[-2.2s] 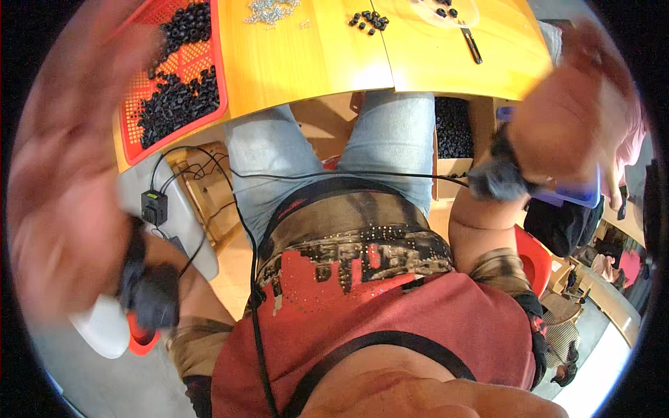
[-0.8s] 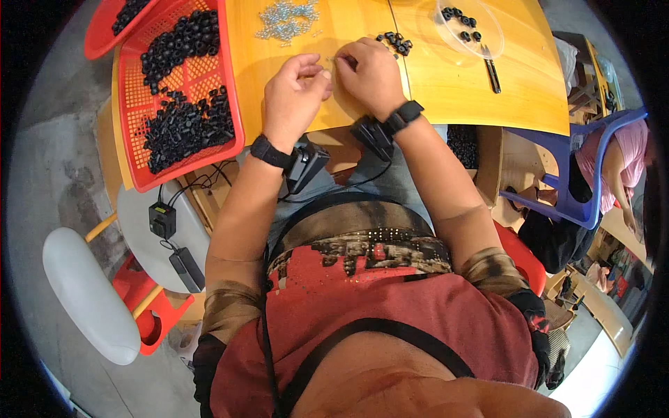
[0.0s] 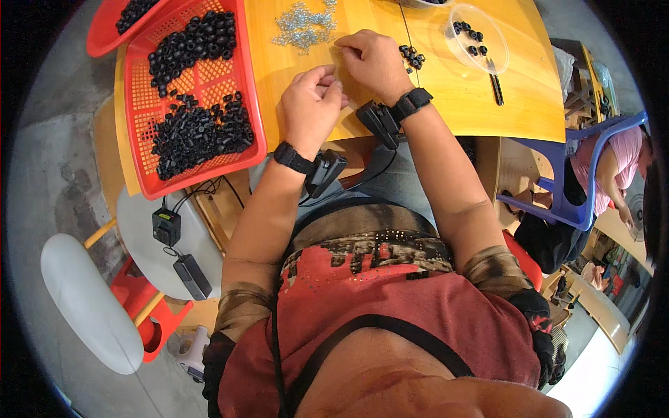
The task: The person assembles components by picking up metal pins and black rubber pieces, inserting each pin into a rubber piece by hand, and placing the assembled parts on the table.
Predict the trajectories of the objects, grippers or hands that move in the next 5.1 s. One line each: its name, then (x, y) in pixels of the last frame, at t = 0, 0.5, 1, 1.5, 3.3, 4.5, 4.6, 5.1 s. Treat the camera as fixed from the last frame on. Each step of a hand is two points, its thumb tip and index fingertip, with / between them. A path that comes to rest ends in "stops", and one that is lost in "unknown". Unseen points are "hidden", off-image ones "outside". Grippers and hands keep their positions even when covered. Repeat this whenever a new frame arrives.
small metal spring pin: (334, 42) (342, 73) (389, 120) (363, 187) (308, 158) (401, 192) (402, 189) (403, 178)
left hand: (335, 85)/(333, 72) (328, 78)/(331, 70) (332, 94)/(332, 89) (328, 119)/(329, 116) (154, 105)/(153, 96) (327, 113)/(349, 104) (327, 112)/(348, 104) (343, 128)/(340, 101)
right hand: (347, 49)/(340, 42) (345, 71)/(338, 68) (363, 89)/(351, 83) (349, 125)/(343, 116) (341, 132)/(341, 129) (372, 126)/(368, 116) stops

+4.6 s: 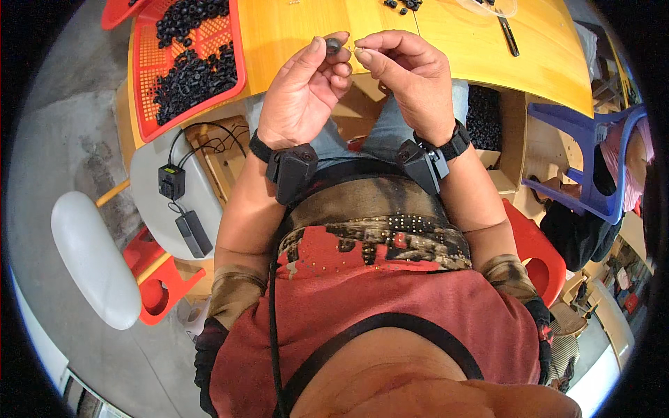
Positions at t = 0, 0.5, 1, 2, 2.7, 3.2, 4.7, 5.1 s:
small metal spring pin: (352, 50) (353, 50) (351, 52) (348, 52) (342, 50) (341, 50) hidden (321, 33)
round black rubber piece: (332, 46) (329, 48) (337, 52) (320, 47) (334, 52) (336, 52) hidden (319, 33)
left hand: (313, 46)/(339, 39) (332, 63)/(329, 35) (329, 59)/(336, 39) (305, 47)/(318, 38) (315, 50)/(324, 46) (324, 54)/(337, 40) (318, 32)/(328, 26) (304, 34)/(312, 27)
right hand: (365, 56)/(362, 47) (366, 58)/(366, 49) (364, 61)/(362, 52) (359, 59)/(359, 51) (355, 56)/(353, 49) (353, 56)/(351, 48) (331, 82)/(337, 26) (426, 25)/(430, 18)

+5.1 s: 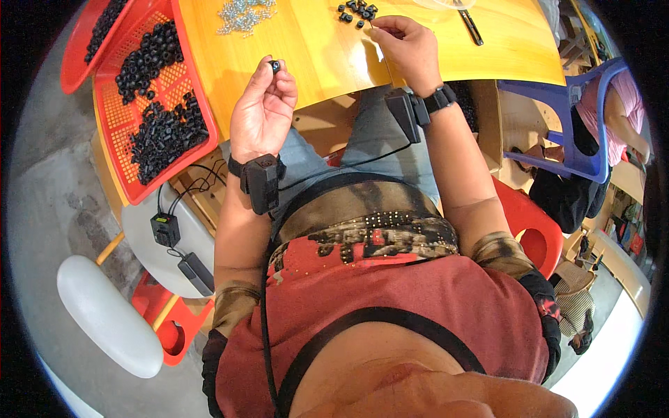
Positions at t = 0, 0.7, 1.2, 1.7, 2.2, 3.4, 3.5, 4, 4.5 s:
round black rubber piece: (274, 67) (283, 68) (296, 72) (297, 72) (301, 73) (304, 77) stops
small black plug insert: (371, 24) (313, 59) (308, 72) (314, 69) (312, 70) (315, 73) stops
left hand: (261, 70)/(267, 62) (270, 71)/(275, 62) (282, 75)/(289, 66) (284, 77)/(290, 66) (290, 76)/(294, 65) (294, 83)/(297, 67) stops
right hand: (374, 32)/(377, 24) (317, 64)/(317, 55) (316, 78)/(306, 66) (323, 73)/(317, 60) (320, 75)/(318, 62) (320, 78)/(319, 69) (322, 80)/(318, 69) stops

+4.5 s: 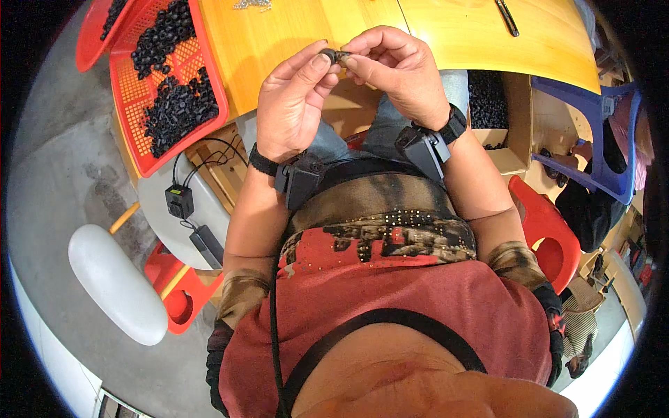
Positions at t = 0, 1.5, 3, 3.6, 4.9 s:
round black rubber piece: (327, 56) (330, 75) (328, 94) (320, 91) (321, 76)
small black plug insert: (342, 55) (340, 82) (336, 95) (328, 89) hidden
left hand: (316, 64)/(321, 45) (322, 80)/(305, 52) (321, 93)/(319, 61) (315, 91)/(301, 64) (306, 76)/(314, 65)
right hand: (354, 62)/(348, 51) (349, 81)/(336, 59) (344, 109)/(319, 91) (333, 105)/(312, 88) (328, 93)/(313, 73)

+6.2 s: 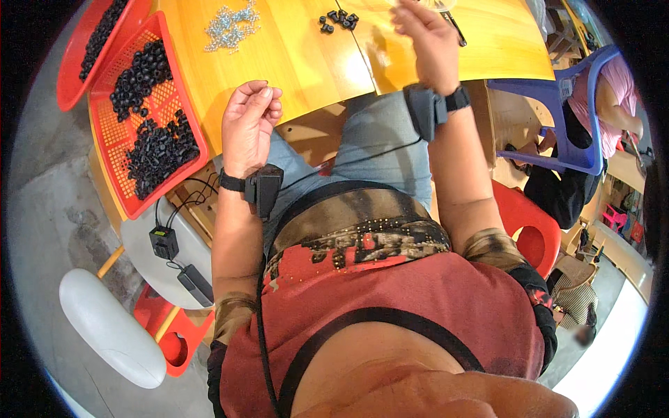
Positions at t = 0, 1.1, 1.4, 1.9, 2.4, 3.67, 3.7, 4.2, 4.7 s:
small black plug insert: hidden (334, 37) (305, 74) (300, 83) (302, 84) (329, 69) (327, 68) (341, 41) (349, 38)
left hand: (264, 92)/(264, 85) (272, 92)/(272, 84) (286, 87)/(289, 81) (285, 88)/(283, 78) (289, 93)/(286, 75) (263, 78)/(265, 72) (257, 76)/(260, 70) (159, 143)/(164, 128) (138, 113)/(132, 119)
right hand: (398, 14)/(394, 4) (340, 36)/(345, 29) (309, 79)/(309, 71) (308, 89)/(300, 78) (312, 92)/(303, 80) (333, 73)/(328, 69) (333, 73)/(327, 69) (341, 41)/(342, 36) (347, 43)/(346, 33)

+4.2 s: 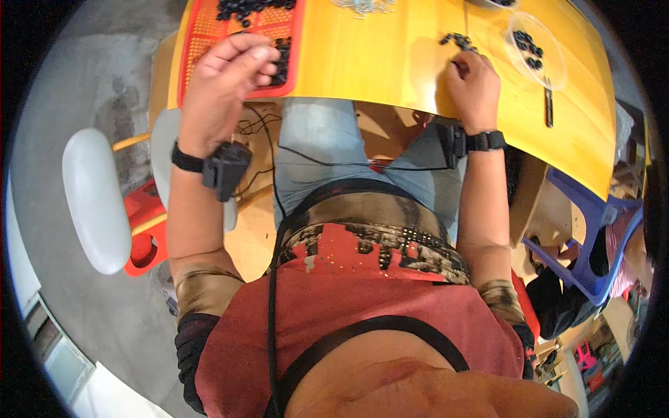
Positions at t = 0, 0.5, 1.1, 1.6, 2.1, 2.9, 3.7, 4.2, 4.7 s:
small black plug insert: (456, 64) (458, 62) (472, 67) stops
round black rubber piece: hidden hidden hidden (382, 89) (404, 85) (404, 90) (404, 91) (385, 56) (392, 72)
left hand: (257, 52)/(267, 43) (240, 20)/(230, 23) (207, 29)/(215, 24) (369, 92)/(387, 79) (393, 86)/(402, 72) (401, 99)/(403, 82) (398, 90)/(409, 86) (382, 61)/(382, 50) (386, 76)/(393, 63)
right hand: (456, 64)/(459, 60) (462, 69)/(464, 60) (471, 78)/(477, 64) (442, 91)/(440, 76) (421, 109)/(419, 92) (420, 103)/(420, 89) (411, 105)/(412, 88) (430, 72)/(433, 64) (417, 36)/(421, 14)

